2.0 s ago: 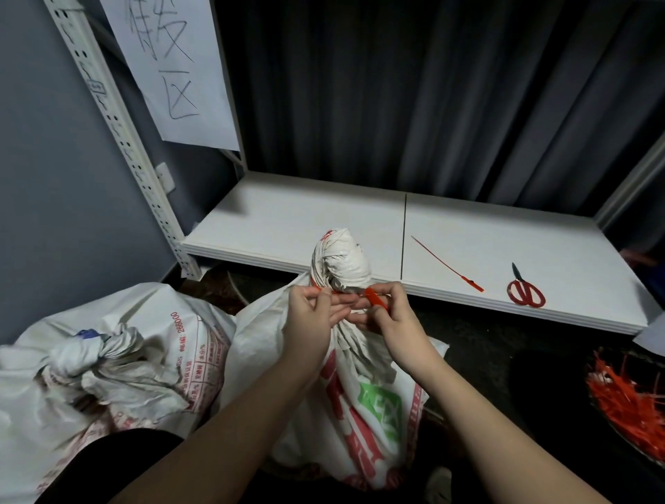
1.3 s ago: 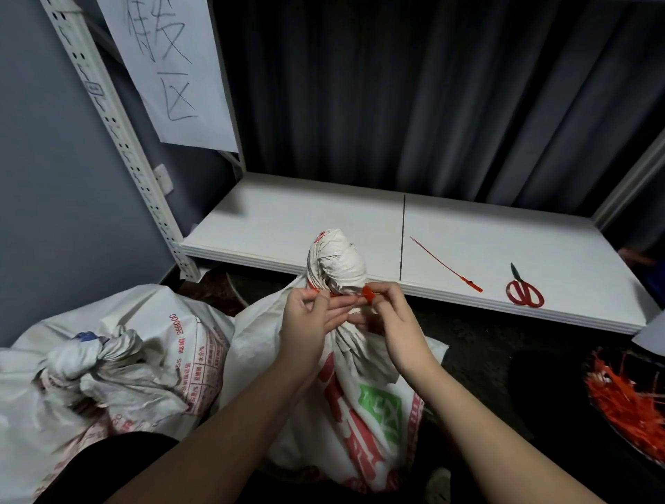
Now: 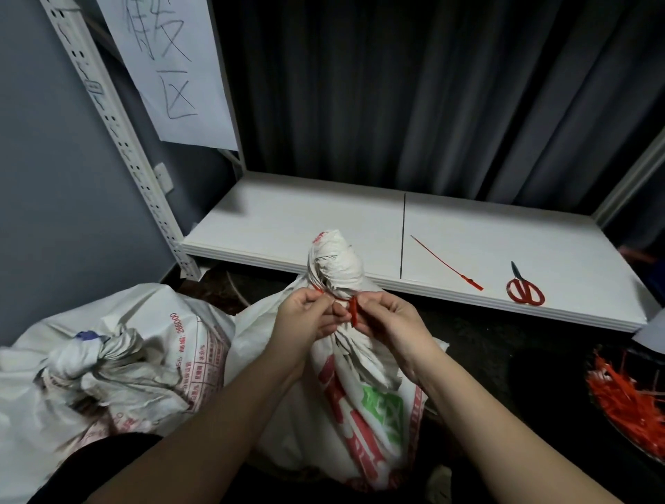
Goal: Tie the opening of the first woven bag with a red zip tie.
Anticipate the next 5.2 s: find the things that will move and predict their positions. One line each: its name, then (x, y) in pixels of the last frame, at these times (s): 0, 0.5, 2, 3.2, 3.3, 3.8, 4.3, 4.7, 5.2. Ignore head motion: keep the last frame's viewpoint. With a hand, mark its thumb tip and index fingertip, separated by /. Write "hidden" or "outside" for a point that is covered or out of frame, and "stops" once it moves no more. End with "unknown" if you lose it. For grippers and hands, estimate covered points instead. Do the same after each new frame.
red zip tie: (351, 304) (346, 306) (330, 318) (330, 312) (331, 314) (327, 321) (332, 302) stops
left hand: (333, 294)/(334, 299) (325, 291)/(326, 302) (324, 303)/(317, 314) (322, 292)/(318, 301) (322, 293)/(320, 303) (325, 305)/(317, 314) (340, 303)/(329, 304) (333, 302)/(326, 306) (332, 301)/(319, 310)
right hand: (359, 298)/(353, 298) (352, 306)/(356, 317) (333, 312)/(337, 334) (337, 307)/(342, 332) (337, 307)/(340, 332) (333, 314)/(337, 341) (339, 294)/(341, 321) (339, 298)/(343, 325) (340, 308)/(342, 332)

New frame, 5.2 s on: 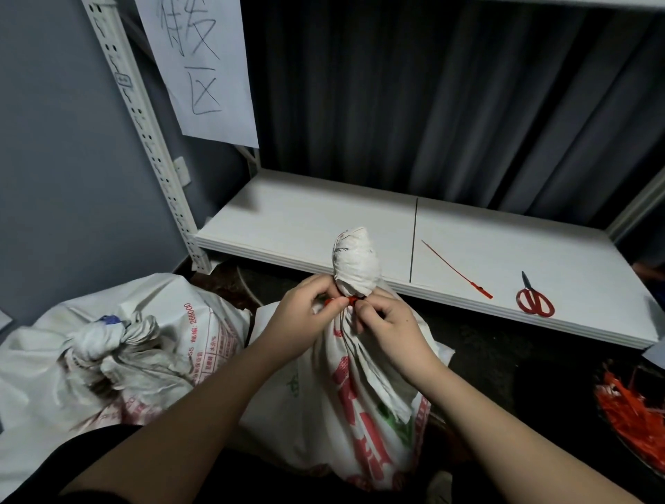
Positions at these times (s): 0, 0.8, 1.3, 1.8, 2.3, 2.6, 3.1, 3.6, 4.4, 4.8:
red zip tie: (350, 300) (346, 293) (347, 295) (344, 296) (333, 302) (329, 297) (323, 294) (322, 291) (327, 289) (338, 285)
left hand: (349, 299)/(336, 307) (344, 292)/(334, 301) (346, 296)/(337, 306) (346, 293)/(332, 303) (342, 297)/(327, 305) (337, 291)/(323, 304) (337, 289)/(325, 303) (338, 284)/(328, 295) (342, 282)/(324, 293) (341, 282)/(319, 294)
right hand: (356, 306)/(358, 329) (352, 289)/(365, 298) (356, 292)/(362, 299) (356, 293)/(354, 292) (351, 303)/(358, 318) (349, 302)/(358, 302) (351, 286)/(352, 285) (353, 286)/(350, 284) (354, 286)/(358, 286) (353, 285)/(356, 286)

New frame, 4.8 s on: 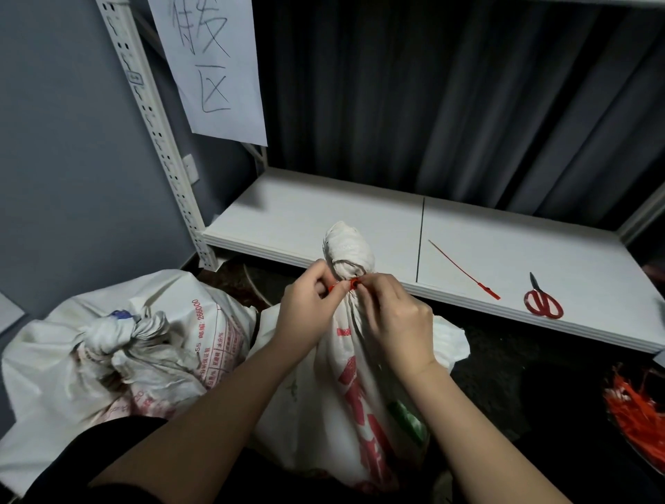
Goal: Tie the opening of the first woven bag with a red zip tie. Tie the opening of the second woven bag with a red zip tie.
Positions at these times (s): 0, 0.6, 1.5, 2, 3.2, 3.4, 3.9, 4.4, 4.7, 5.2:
white woven bag with red and green print: (343, 379) (353, 382) (347, 372) (354, 390) (383, 385) (121, 389) stops
red zip tie: (347, 283) (350, 281) (336, 278) (334, 289) (356, 312) stops
red zip tie: (467, 273) (467, 273) (467, 273) (467, 273) (467, 273) (467, 273) (467, 273) (467, 268) (471, 269) (447, 202)
left hand: (349, 281)/(328, 292) (343, 280)/(329, 291) (346, 274)/(329, 284) (342, 280)/(323, 268) (351, 313)/(354, 326) (402, 276)/(404, 286) (466, 272)/(466, 278) (469, 277)/(468, 282) (467, 280)/(468, 285) (470, 227)/(453, 219)
right hand: (362, 283)/(364, 284) (362, 283)/(363, 282) (365, 281)/(359, 290) (360, 283)/(363, 306) (377, 305)/(387, 318) (442, 284)/(442, 287) (519, 293)/(514, 296) (484, 288)/(489, 284) (490, 288)/(494, 289) (470, 231)/(460, 230)

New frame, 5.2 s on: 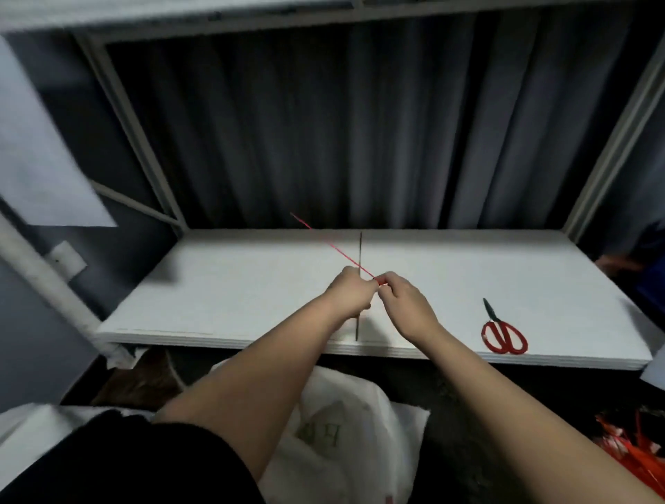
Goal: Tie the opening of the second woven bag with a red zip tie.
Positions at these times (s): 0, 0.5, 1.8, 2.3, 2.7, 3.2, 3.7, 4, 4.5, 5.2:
white woven bag with red text and blue mark: (36, 431) (36, 431) outside outside outside outside outside outside outside outside
red zip tie: (345, 255) outside outside outside outside outside outside outside outside outside
left hand: (376, 283)/(360, 272) outside outside outside outside outside outside outside outside outside
right hand: (381, 284)/(372, 283) (40, 373)/(41, 379) outside outside outside outside outside outside outside outside

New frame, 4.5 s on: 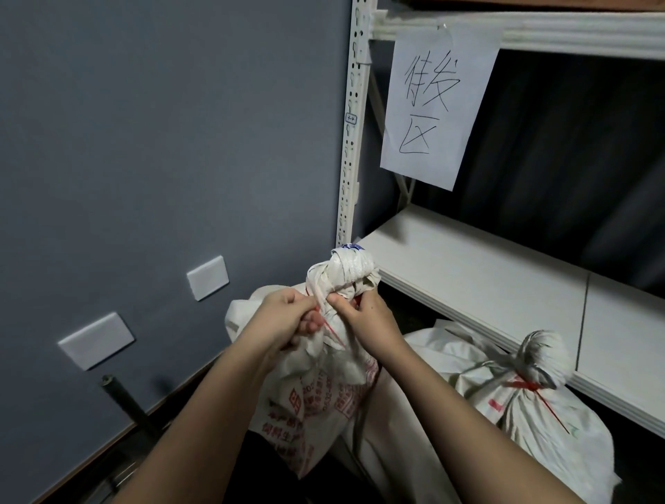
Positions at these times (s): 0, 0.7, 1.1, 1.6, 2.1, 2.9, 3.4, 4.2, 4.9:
white woven bag with red text and blue mark: (310, 382) (314, 382) (315, 381) (314, 374) (313, 372) (315, 372) (316, 373) (316, 372) (310, 367)
red zip tie: (326, 324) (329, 316) (335, 303) (336, 291) (339, 287) (341, 290) (341, 291) (344, 295) (342, 289)
left hand: (313, 298)/(312, 309) (318, 295)/(322, 309) (327, 293)/(332, 307) (327, 282)/(328, 285) (323, 282)/(326, 286) (322, 282)/(317, 289) (326, 283)/(322, 291) (334, 290)/(333, 298) (332, 281)/(334, 290)
right hand: (327, 294)/(343, 301) (347, 300)/(342, 298) (342, 288)/(345, 287) (364, 288)/(361, 287) (377, 294)/(366, 291) (379, 296)/(365, 284) (377, 295)/(364, 284) (358, 289)/(357, 291) (355, 289)/(345, 290)

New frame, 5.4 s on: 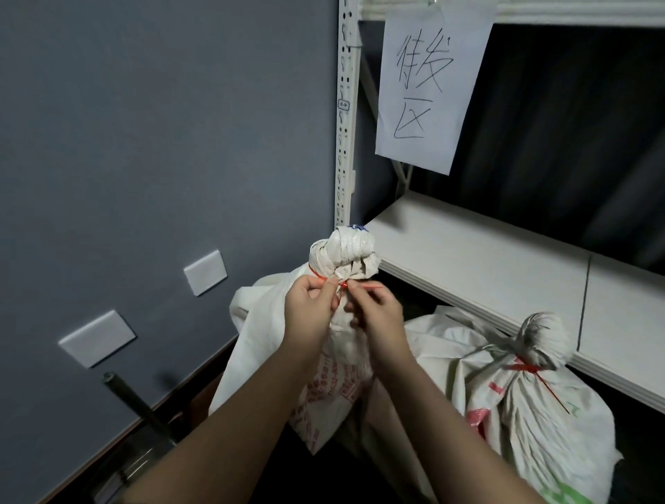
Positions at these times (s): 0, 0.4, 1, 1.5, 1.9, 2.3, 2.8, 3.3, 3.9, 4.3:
white woven bag with red text and blue mark: (310, 362) (307, 362) (304, 364) (302, 370) (302, 371) (305, 373) (302, 377) stops
red zip tie: (342, 284) (326, 284) (315, 274) (309, 282) (312, 285) (314, 285) (314, 295) stops
left hand: (332, 276)/(330, 290) (318, 273)/(316, 287) (313, 275)/(313, 282) (302, 279)/(304, 283) (306, 278)/(303, 289) (317, 282)/(318, 294) (321, 291)/(311, 307) (317, 284)/(310, 300) stops
right hand: (346, 284)/(347, 289) (328, 285)/(333, 310) (324, 274)/(323, 298) (318, 291)/(327, 314) (326, 295)/(327, 318) (322, 285)/(332, 297) (327, 298)/(343, 324) (327, 296)/(339, 320) (329, 292)/(337, 313) (333, 298)/(344, 317)

